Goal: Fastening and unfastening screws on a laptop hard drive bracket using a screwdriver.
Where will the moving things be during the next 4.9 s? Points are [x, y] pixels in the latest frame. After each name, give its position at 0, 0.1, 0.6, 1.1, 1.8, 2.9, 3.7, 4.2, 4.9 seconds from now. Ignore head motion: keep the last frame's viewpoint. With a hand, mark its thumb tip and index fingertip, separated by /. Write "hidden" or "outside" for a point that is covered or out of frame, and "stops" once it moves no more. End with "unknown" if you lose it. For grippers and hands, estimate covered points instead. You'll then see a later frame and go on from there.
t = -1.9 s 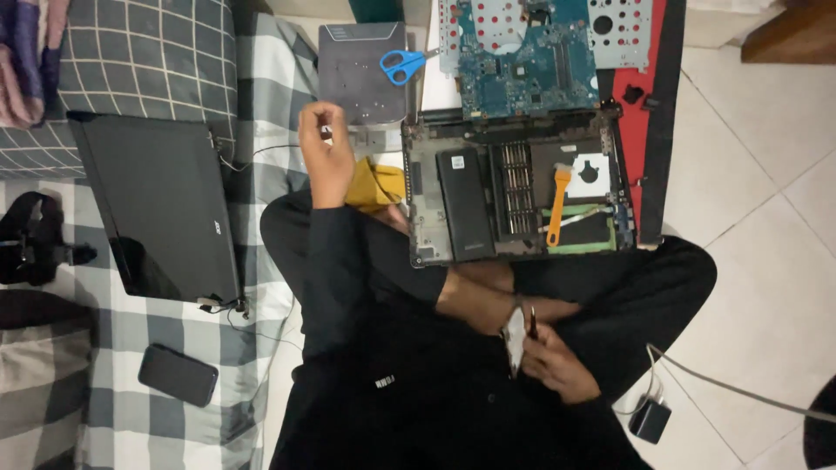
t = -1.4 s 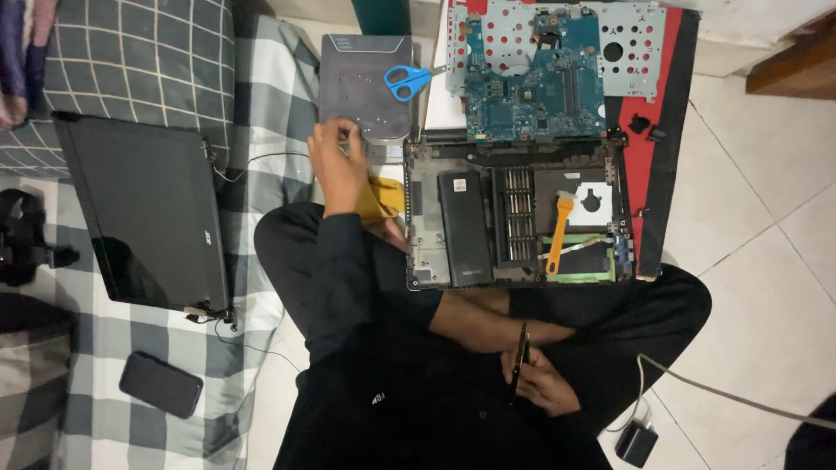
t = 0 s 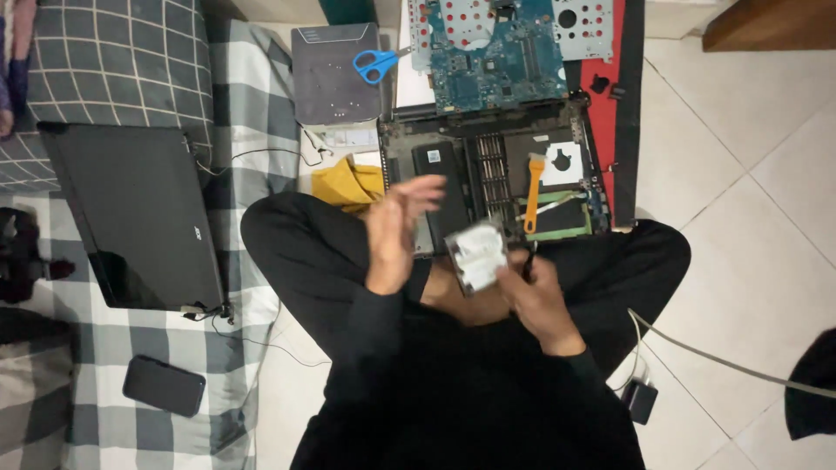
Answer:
laptop hard drive: [477, 257] [472, 243] [443, 240] [452, 260] [449, 263] [448, 258] [446, 259] [447, 273] [444, 263]
metal hard drive cover with white label: [477, 257] [472, 243] [443, 240] [452, 260] [449, 263] hidden hidden hidden hidden
black precision screwdriver: [529, 264] [528, 260] [531, 255] [518, 283] [525, 289] [508, 274] [519, 282] [515, 284] [512, 279]
left hand: [390, 197]/[427, 179] [413, 220]/[450, 176] [436, 232]/[456, 185] [451, 252]/[467, 209] [453, 252]/[467, 213] [459, 251]/[473, 232] [467, 248]/[459, 246] [471, 260]/[452, 268] [465, 248]/[444, 264]
right hand: [497, 269]/[505, 279] [494, 258]/[502, 272] [525, 271]/[515, 234] [521, 287]/[506, 250] [510, 282]/[502, 259] [508, 286]/[510, 262] [506, 282]/[508, 269] [502, 289]/[514, 272] [501, 283]/[499, 276]

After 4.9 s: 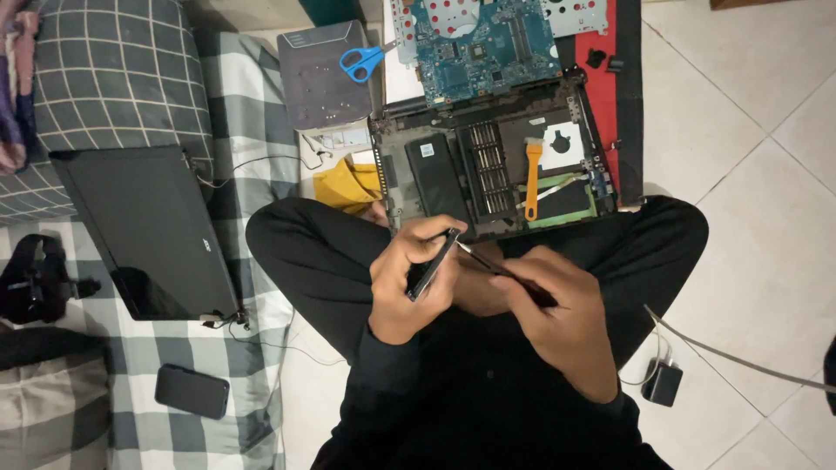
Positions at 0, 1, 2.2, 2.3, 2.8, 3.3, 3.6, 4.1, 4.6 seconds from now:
laptop hard drive: [432, 264] [437, 264] [434, 257] [436, 258] [437, 256] [436, 253] [433, 249] [446, 246] [424, 254]
black precision screwdriver: [507, 274] [514, 272] [507, 270] [509, 271] [501, 265] [504, 264] [497, 257] [488, 253] [481, 249]
left hand: [454, 247]/[433, 265] [457, 244]/[439, 264] [453, 233]/[451, 245] [454, 233]/[452, 245] [454, 233]/[452, 247] [450, 232]/[442, 248] [448, 232]/[440, 246] [454, 238]/[454, 236] [447, 238]/[423, 193]
right hand: [496, 279]/[494, 272] [489, 274]/[504, 258] [493, 265]/[492, 246] [491, 267]/[489, 248] [498, 262]/[485, 246] [487, 263]/[494, 226] [494, 258]/[495, 223] [491, 261]/[468, 219] [488, 265]/[475, 226]

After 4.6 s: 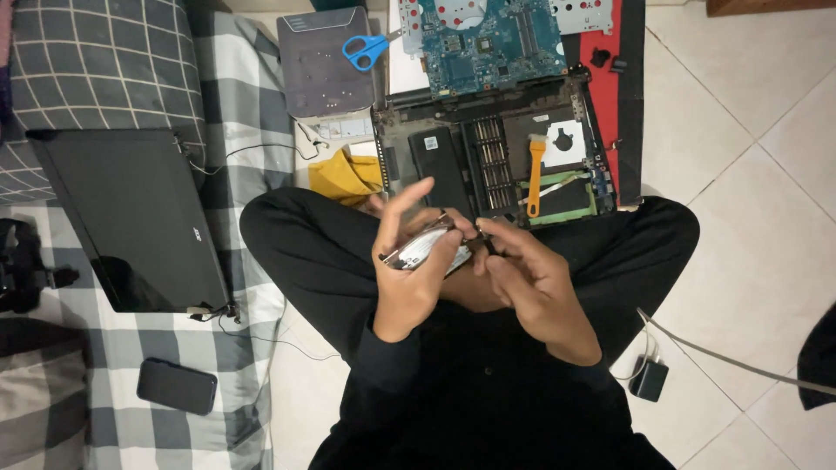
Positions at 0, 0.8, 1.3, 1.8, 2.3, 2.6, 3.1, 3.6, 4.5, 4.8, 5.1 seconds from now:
laptop hard drive: [426, 248] [433, 335] stops
metal hard drive cover with white label: [426, 249] [433, 337] [431, 330] stops
black precision screwdriver: [487, 244] [497, 250] [475, 273] [486, 289] [549, 312] [554, 315] [551, 315] [548, 313] stops
folded white tissue: [361, 149] [361, 149] [361, 149] [361, 149] [361, 149] [361, 149] [361, 149] [361, 149] [318, 151] [294, 191] [301, 192]
left hand: [458, 232]/[435, 185] [453, 302]/[459, 291] [452, 258]/[454, 248] [325, 144]/[332, 150] [317, 102]/[320, 102] [325, 91]/[327, 90] [324, 94]/[323, 90] [340, 156]/[347, 154] [307, 180]/[311, 166] [279, 201]/[258, 179] [292, 209]/[299, 168]
right hand: [494, 260]/[482, 221] [502, 263]/[489, 228] [474, 278]/[452, 252] [492, 295]/[469, 273] [552, 320]/[541, 304] [558, 324]/[548, 308] [555, 323]/[544, 310] [550, 319]/[542, 307] [546, 325]/[532, 309] stops

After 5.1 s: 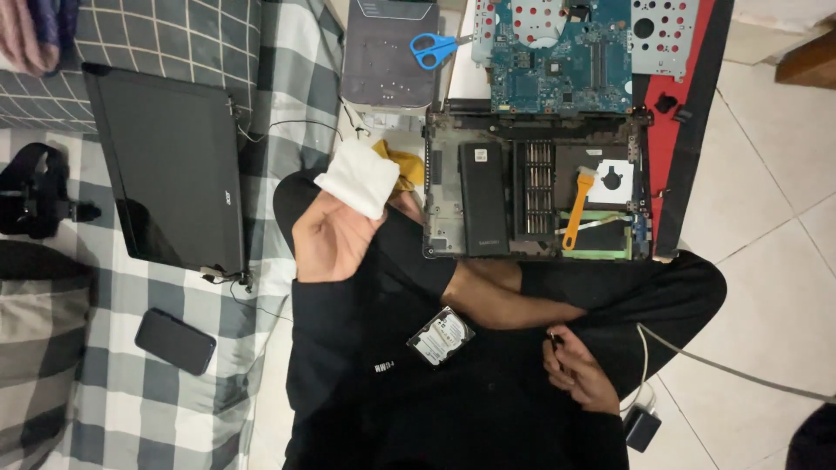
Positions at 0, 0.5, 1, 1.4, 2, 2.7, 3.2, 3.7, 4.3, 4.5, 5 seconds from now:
laptop hard drive: [441, 337] [441, 337] [441, 337] [441, 337] [441, 337] [441, 337] [441, 337] [440, 336] [503, 300] [543, 282] [527, 277]
metal hard drive cover with white label: [441, 337] [441, 337] [441, 337] [441, 337] [441, 337] [441, 337] [441, 337] [440, 336] [503, 300] [543, 282] [528, 275]
black precision screwdriver: [555, 341] [556, 341] [556, 340] [550, 341] [553, 340] [555, 343] [558, 351] [508, 336] [587, 313] [630, 300] [635, 318]
folded white tissue: [358, 178] [351, 204] [361, 175] [344, 139] [385, 160] [406, 166] stops
left hand: [345, 193]/[358, 153] [332, 202]/[362, 183] [373, 183]/[377, 154] [360, 146]/[351, 137] [378, 179]/[356, 143] [515, 255]/[542, 257] [552, 336]/[607, 350] [429, 343]/[415, 322] [492, 298]/[503, 293] [518, 290]/[538, 242] [550, 340]/[509, 248]
right hand: [557, 350]/[547, 335] [557, 351]/[547, 334] [556, 350]/[545, 333] [553, 350]/[543, 333] [553, 349]/[543, 333] [555, 351]/[549, 333] [563, 352]/[551, 346] [488, 348]/[483, 338] [541, 292]/[530, 297] [594, 287]/[580, 303] [593, 288]/[571, 306]

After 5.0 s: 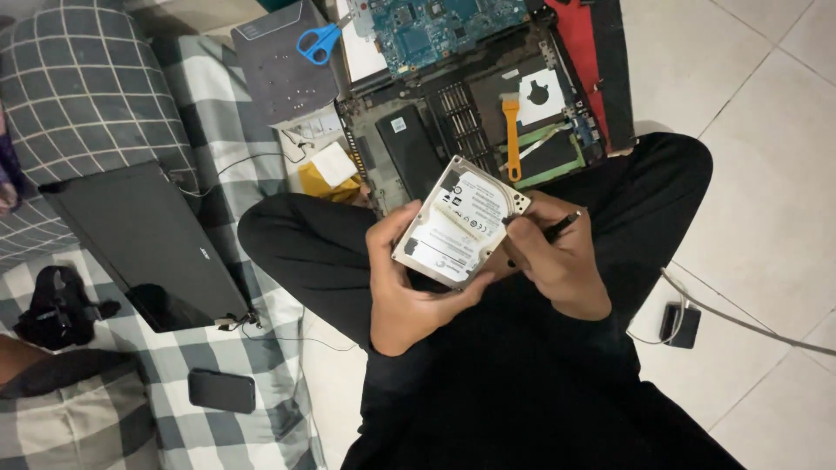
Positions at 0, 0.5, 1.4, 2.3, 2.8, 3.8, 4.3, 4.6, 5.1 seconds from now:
laptop hard drive: [461, 226] [472, 235] [510, 244] [504, 241] [517, 245] [526, 246] [526, 247] [525, 246] [520, 249]
metal hard drive cover with white label: [461, 223] [471, 231] [469, 230] [393, 183] [385, 176] [442, 226] [418, 239] [391, 195] [388, 262]
black precision screwdriver: [560, 227] [544, 213] [553, 218] [563, 219] [576, 217] [584, 217] stops
left hand: [487, 279]/[408, 207] [476, 278]/[417, 200] [464, 294]/[438, 199] [349, 238]/[430, 211] [377, 218]/[412, 216] [417, 239]/[415, 244] [405, 229]/[410, 236] [397, 228]/[398, 229] [356, 265]/[363, 220]
right hand: [508, 214]/[498, 239] [496, 274]/[483, 185] [507, 291]/[496, 189] [512, 296]/[497, 204] [528, 274]/[518, 205] [557, 271]/[550, 198] [553, 273]/[548, 200] [555, 276]/[550, 200] [506, 285]/[504, 187]

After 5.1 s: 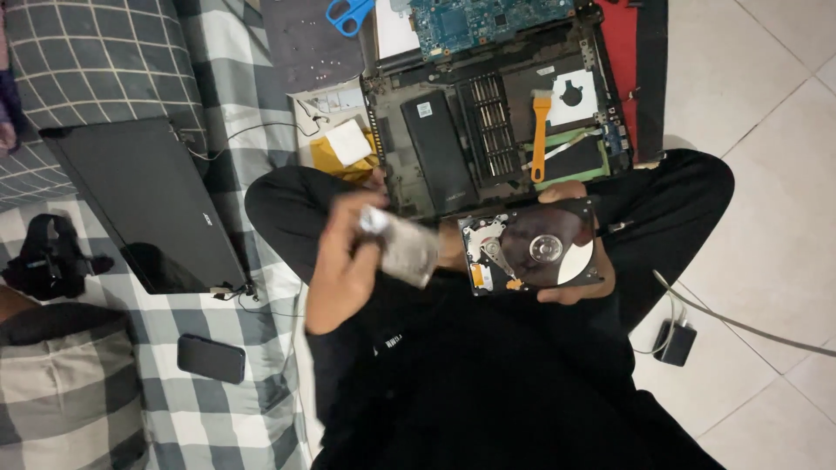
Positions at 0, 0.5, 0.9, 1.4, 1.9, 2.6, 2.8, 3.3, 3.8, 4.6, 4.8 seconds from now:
laptop hard drive: [529, 248] [521, 250] [499, 251] [495, 259] [494, 262] [497, 262] [498, 261] [496, 262] [475, 237] [465, 243] [463, 242]
metal hard drive cover with white label: [400, 247] [417, 309] hidden hidden hidden [383, 304] [383, 304] [383, 304] hidden hidden hidden
black precision screwdriver: [606, 230] [592, 231] [573, 237] [568, 245] [566, 246] [569, 246] [570, 246] [569, 248] [567, 249] [564, 296] [564, 296]
left hand: [368, 246]/[381, 201] [412, 262]/[416, 230] [463, 276]/[465, 238] [473, 272]/[463, 247] [471, 269]/[462, 245] [466, 272]/[465, 249] [473, 269]/[465, 248] [475, 271]/[471, 242] [442, 253]/[451, 239] [437, 260]/[443, 230] [436, 261]/[443, 238]
right hand: [517, 283]/[527, 183] [514, 297]/[528, 195] [501, 295]/[523, 208] [503, 302]/[511, 217] [494, 305]/[504, 226] [507, 306]/[515, 224] [501, 307]/[512, 230] [499, 300]/[508, 221] [490, 283]/[526, 188] [496, 271]/[509, 230] [495, 274]/[512, 252]

